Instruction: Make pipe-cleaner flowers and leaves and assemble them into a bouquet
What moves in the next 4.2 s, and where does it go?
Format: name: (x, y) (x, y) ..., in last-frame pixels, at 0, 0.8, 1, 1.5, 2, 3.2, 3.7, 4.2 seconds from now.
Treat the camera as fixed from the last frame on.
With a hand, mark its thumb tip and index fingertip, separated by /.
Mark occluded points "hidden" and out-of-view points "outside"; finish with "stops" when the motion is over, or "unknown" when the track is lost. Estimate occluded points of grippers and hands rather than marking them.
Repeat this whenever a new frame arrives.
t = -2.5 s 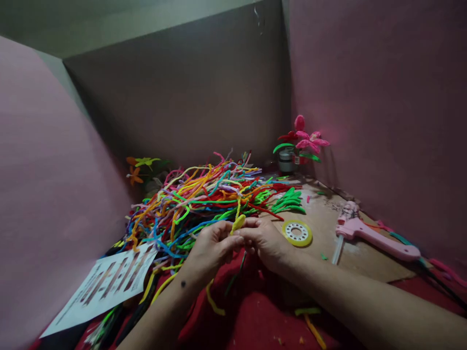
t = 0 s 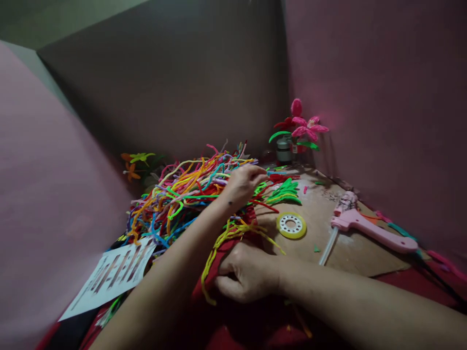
long yellow pipe cleaner: hidden (228, 220) (232, 217) (233, 210) (253, 215) (218, 229) (246, 239) (208, 202)
left hand: (270, 182)/(269, 186) (228, 234)/(227, 239) (227, 236)/(230, 243) (218, 232)/(215, 242) (231, 253)/(221, 267) (130, 236)/(126, 250) outside (162, 212)/(174, 217)
right hand: (222, 283)/(233, 291) (230, 218)/(235, 220) (227, 218)/(231, 225) (247, 185)/(250, 190) (278, 165)/(282, 164) (263, 181)/(271, 187) (277, 172)/(284, 173) (246, 189)/(245, 192)

